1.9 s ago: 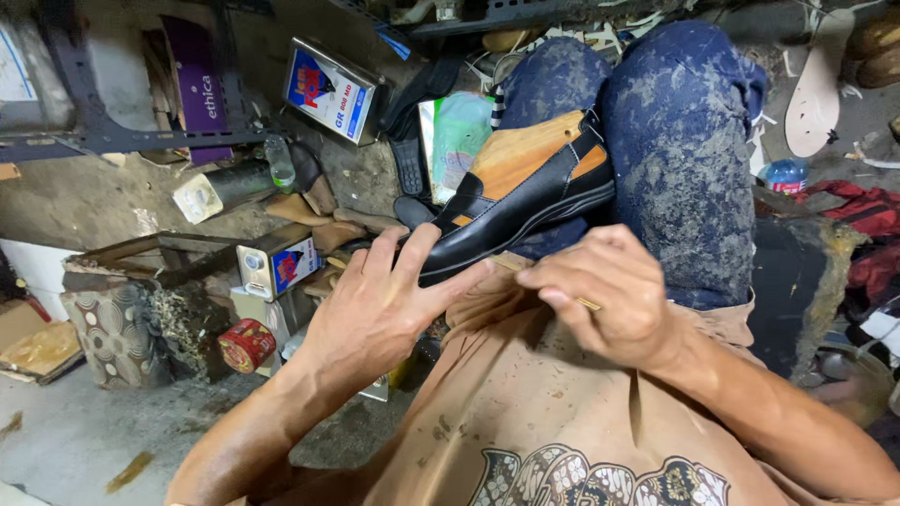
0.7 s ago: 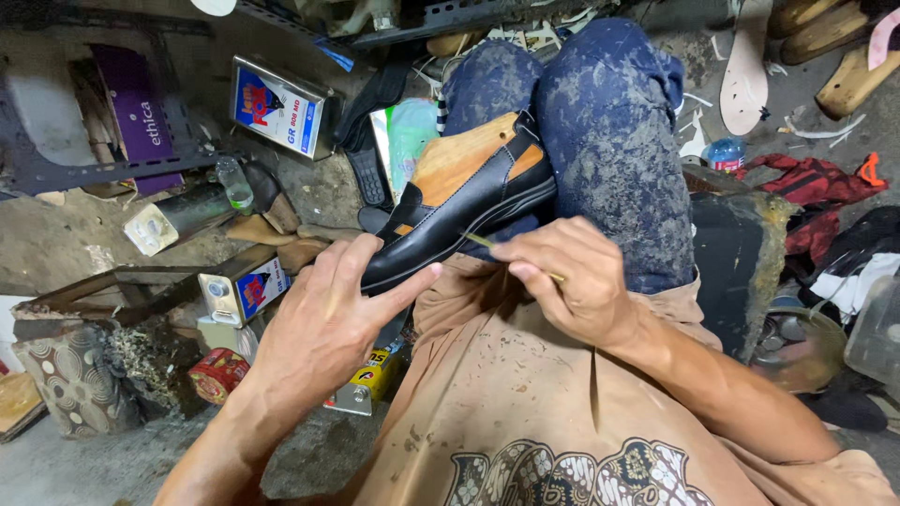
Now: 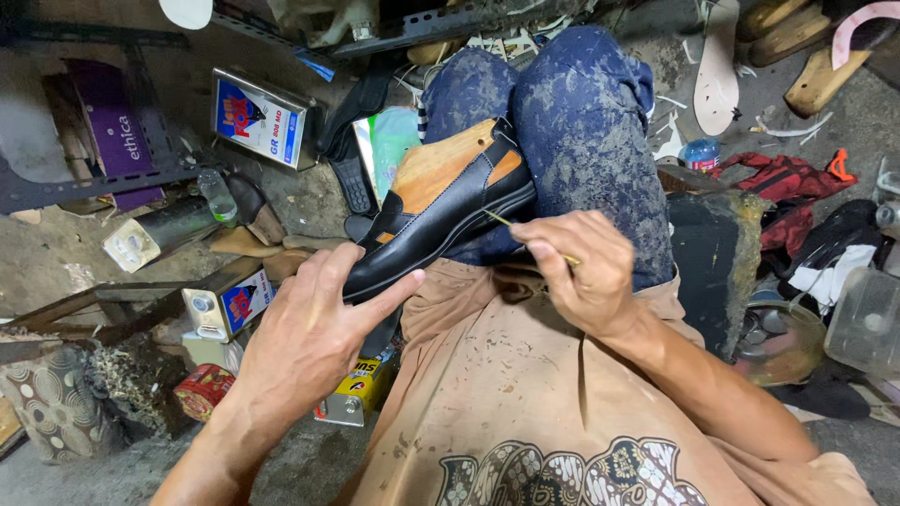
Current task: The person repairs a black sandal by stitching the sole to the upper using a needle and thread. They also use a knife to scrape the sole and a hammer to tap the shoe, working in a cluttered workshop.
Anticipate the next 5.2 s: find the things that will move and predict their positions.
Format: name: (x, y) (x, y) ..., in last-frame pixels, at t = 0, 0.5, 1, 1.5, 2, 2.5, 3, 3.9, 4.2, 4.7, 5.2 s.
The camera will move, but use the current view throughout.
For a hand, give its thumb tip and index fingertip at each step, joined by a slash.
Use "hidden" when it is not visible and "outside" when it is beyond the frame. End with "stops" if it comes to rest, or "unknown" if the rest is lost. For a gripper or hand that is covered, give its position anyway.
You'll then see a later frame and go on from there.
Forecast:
black and tan shoe on wooden last: (443, 211) (437, 205) (468, 232) (435, 295) (475, 266) (506, 177) (515, 167) (513, 171) (519, 166) (536, 155) (539, 154)
black rubber sole: (454, 239) (448, 236) (473, 282) (461, 357) (493, 320) (496, 218) (511, 206) (508, 213) (513, 209) (529, 199) (534, 195)
thin yellowish needle-like stick: (532, 236) (577, 173) (534, 127) (470, 204) (544, 205) (646, 236) (638, 230) (666, 220) (686, 213) (716, 196) (730, 159)
left hand: (351, 316)/(414, 282) (348, 313)/(403, 277) (385, 293)/(367, 252) (481, 384)/(367, 235) (506, 346)/(439, 197) (643, 206)/(583, 71) (650, 189)/(574, 76) (618, 222)/(578, 87) (618, 223)/(580, 85) (639, 189)/(587, 83) (635, 187)/(585, 82)
right hand: (538, 249)/(519, 242) (558, 218)/(551, 182) (573, 274)/(510, 152) (491, 352)/(437, 227) (546, 358)/(525, 208) (646, 261)/(628, 239) (632, 248)/(616, 234) (665, 236)/(650, 230) (693, 226)/(667, 216) (737, 203)/(697, 201) (768, 151)/(710, 168)

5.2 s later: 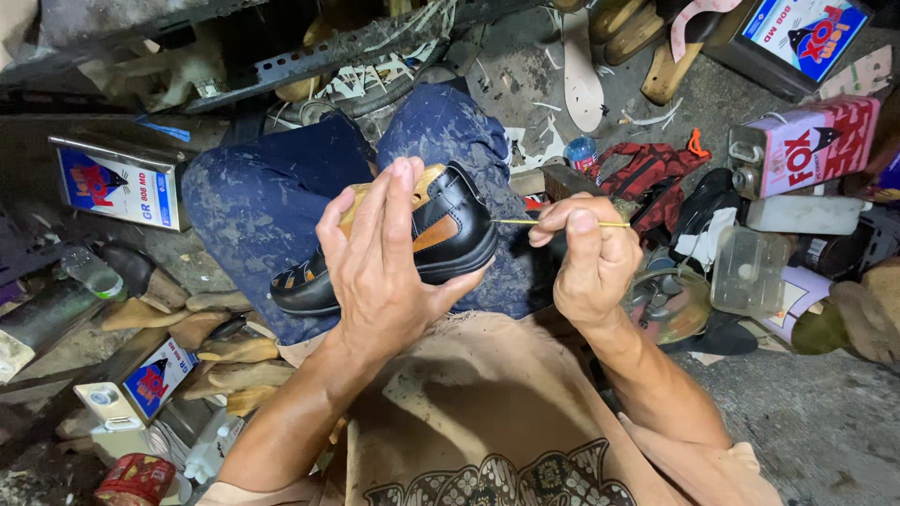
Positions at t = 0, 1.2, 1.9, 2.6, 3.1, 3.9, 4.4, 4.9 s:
black and tan shoe on wooden last: (384, 246) (403, 234) (309, 283) (157, 363) (149, 435) (178, 380) (135, 303) (120, 343)
black rubber sole: (387, 288) (409, 294) (296, 371) (173, 425) outside outside (150, 346) (148, 364)
metal pincers: outside outside outside (455, 311) (345, 504) (340, 443) outside outside
left hand: (489, 251)/(406, 181) (407, 299)/(355, 208) (281, 372)/(226, 294) (20, 464)/(32, 310) outside/(102, 368) (129, 439)/(108, 329) (12, 364)/(28, 278) outside/(8, 308)
right hand: (585, 216)/(548, 227) outside outside (475, 350)/(448, 311) outside/(372, 462) (368, 420)/(394, 435) outside outside

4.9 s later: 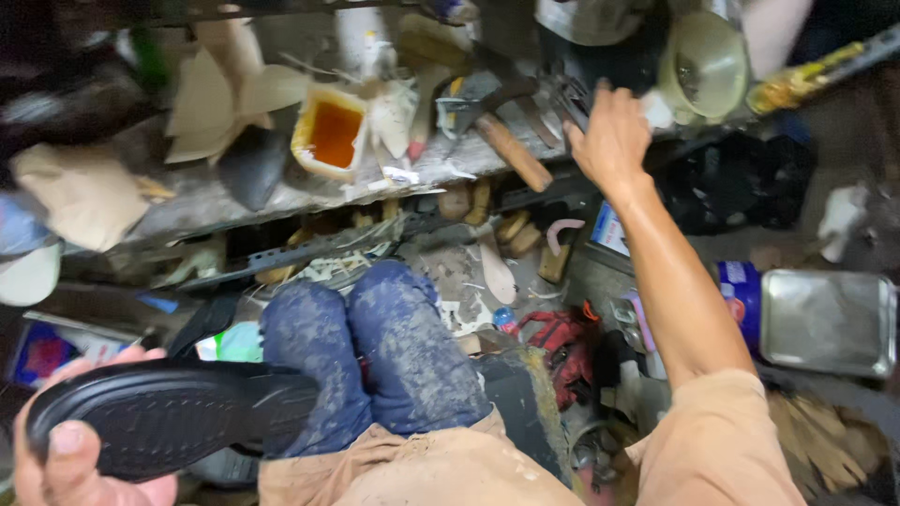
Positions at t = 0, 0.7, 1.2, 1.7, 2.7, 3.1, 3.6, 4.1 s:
black and tan shoe on wooden last: (162, 398) (389, 350) (360, 363) (360, 363) (335, 441) (309, 467) (277, 481) (301, 441)
black rubber sole: (172, 419) outside outside outside outside stops
metal pincers: (570, 101) hidden hidden hidden (570, 175) stops
left hand: (79, 429)/(86, 372) (436, 398)/(377, 353) outside outside outside/(279, 496) outside outside outside
right hand: (566, 130)/(606, 88) (452, 424)/(429, 376) (460, 266)/(449, 244) (412, 357)/(410, 330) (348, 502)/(353, 410) outside/(310, 449) (346, 500)/(329, 388) (364, 482)/(375, 360)

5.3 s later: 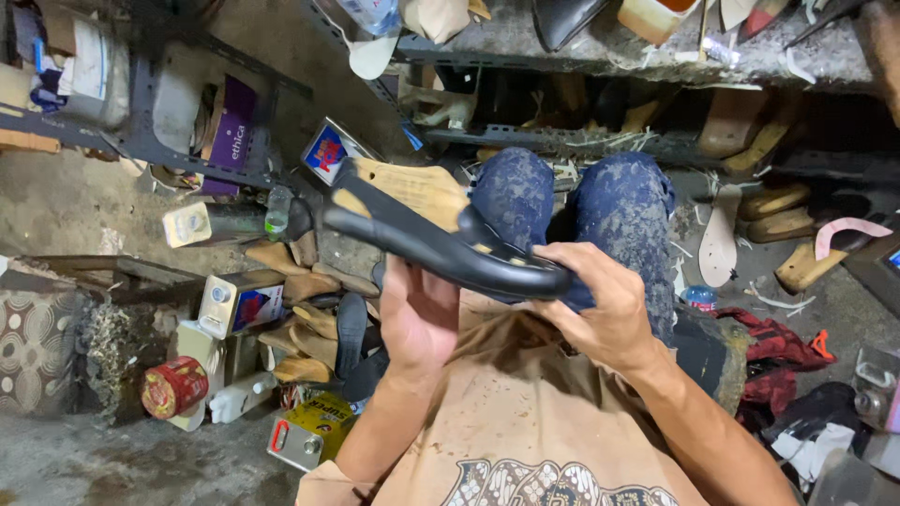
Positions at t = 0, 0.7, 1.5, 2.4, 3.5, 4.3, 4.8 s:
black and tan shoe on wooden last: (439, 236) (470, 256) (441, 262) (554, 232) (539, 244) (548, 240) (556, 268)
hammer with wooden handle: (883, 49) hidden hidden outside (713, 231) (766, 187) (744, 245)
left hand: (397, 283)/(406, 229) (417, 247)/(480, 242) (456, 303)/(432, 251) (593, 242)/(591, 191) (628, 235)/(610, 211) (628, 235)/(612, 214) (581, 283)/(582, 247)
right hand: (526, 302)/(537, 260) (497, 305)/(500, 264) (794, 128)/(816, 82) outside (671, 243)/(676, 220) (721, 202)/(716, 229) (701, 265)/(700, 282)

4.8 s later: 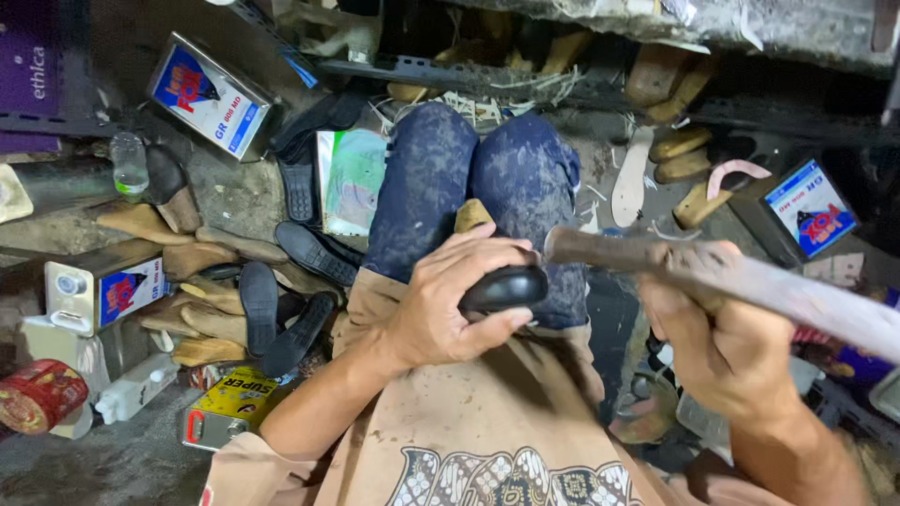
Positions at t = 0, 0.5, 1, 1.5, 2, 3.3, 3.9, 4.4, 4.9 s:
black and tan shoe on wooden last: (492, 270) (469, 281) (466, 272) (429, 274) (406, 363) (354, 352) hidden hidden hidden
hammer with wooden handle: (710, 281) (684, 317) (641, 292) hidden hidden outside stops
left hand: (529, 317)/(527, 267) (500, 325)/(506, 275) (487, 321)/(492, 271) (426, 323)/(429, 267) (366, 358)/(372, 278) (230, 273)/(273, 165) (279, 255)/(298, 232) (288, 251)/(300, 219) (216, 326)/(214, 310)
right hand: (659, 294)/(654, 307) (634, 351)/(625, 318) (598, 300)/(579, 355) unknown

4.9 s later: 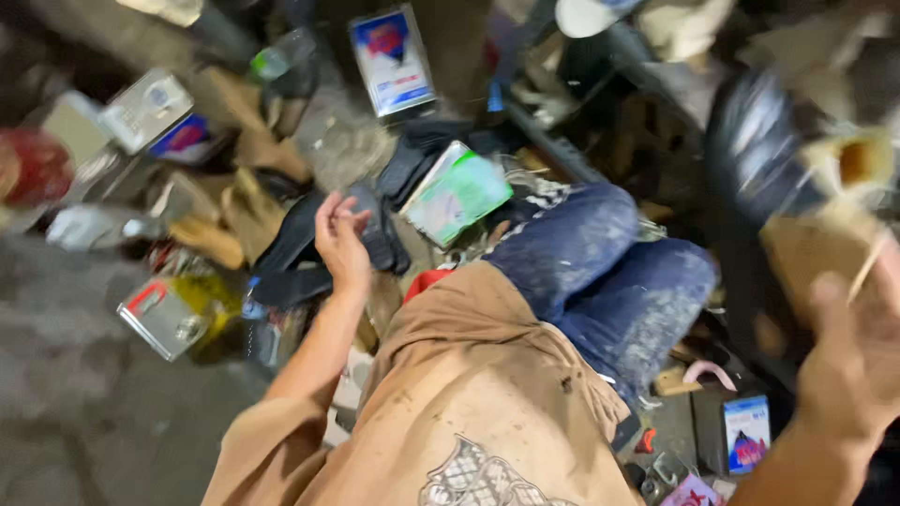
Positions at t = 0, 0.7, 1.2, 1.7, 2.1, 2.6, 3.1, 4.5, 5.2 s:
black strapped shoe on wooden last: (787, 204) (640, 289) (601, 281) (599, 269) (641, 290) (690, 308) stops
black rubber sole: (374, 228) (374, 228) (398, 228) (359, 199) (378, 207) (577, 290) (544, 230) (706, 406) (693, 446)
flat steel knife: hidden hidden hidden hidden hidden outside outside (845, 382) (687, 358)
left hand: (342, 215)/(338, 202) (380, 238)/(358, 238) (402, 222)/(395, 236) (357, 213)/(353, 216) (347, 209)/(381, 202) (547, 234)/(602, 219) (533, 172)/(579, 179) (718, 307)/(755, 287) (696, 358)/(732, 324)
right hand: (829, 287)/(872, 249) (654, 346)/(682, 290) (623, 334)/(654, 281) (608, 327)/(638, 277) (726, 319)/(756, 276) outside outside (820, 396)/(822, 385) (680, 389)/(686, 390)

